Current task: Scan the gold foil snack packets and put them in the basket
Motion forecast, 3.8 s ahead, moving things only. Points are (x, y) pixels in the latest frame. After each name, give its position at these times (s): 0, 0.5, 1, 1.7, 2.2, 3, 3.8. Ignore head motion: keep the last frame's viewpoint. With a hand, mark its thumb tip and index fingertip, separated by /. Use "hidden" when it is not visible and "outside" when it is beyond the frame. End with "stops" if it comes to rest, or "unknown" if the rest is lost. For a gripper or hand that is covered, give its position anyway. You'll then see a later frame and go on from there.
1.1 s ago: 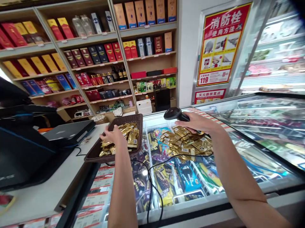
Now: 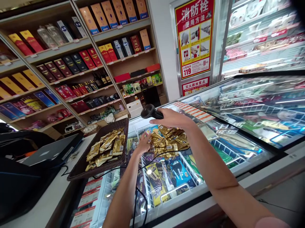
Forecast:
black handheld barcode scanner: (152, 113) (150, 114) (148, 113) (138, 123) (135, 125) (133, 129) (138, 125)
gold foil snack packet: hidden (153, 139) (147, 135) (123, 129) (123, 128) (122, 130) (94, 150)
right hand: (150, 123)/(156, 119) (150, 125)/(156, 121) (148, 123)/(155, 122) (137, 134)/(146, 133) (135, 136)/(144, 134) (134, 141)/(142, 138) (139, 136)/(148, 135)

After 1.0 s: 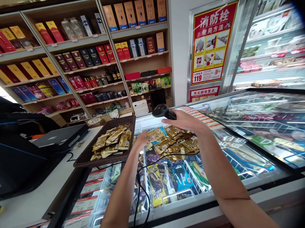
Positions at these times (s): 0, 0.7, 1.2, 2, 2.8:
black handheld barcode scanner: (163, 112) (152, 120) (150, 122) (147, 125) (152, 122)
gold foil snack packet: (155, 135) (133, 124) (133, 124) (133, 125) (102, 141)
left hand: (154, 137)/(150, 136) (129, 126)/(129, 129) (130, 126)/(130, 129) (129, 126)/(129, 129) (102, 142)/(97, 141)
right hand: (163, 122)/(168, 121) (151, 131)/(158, 131) (149, 133)/(156, 132) (148, 137)/(155, 136) (153, 133)/(161, 133)

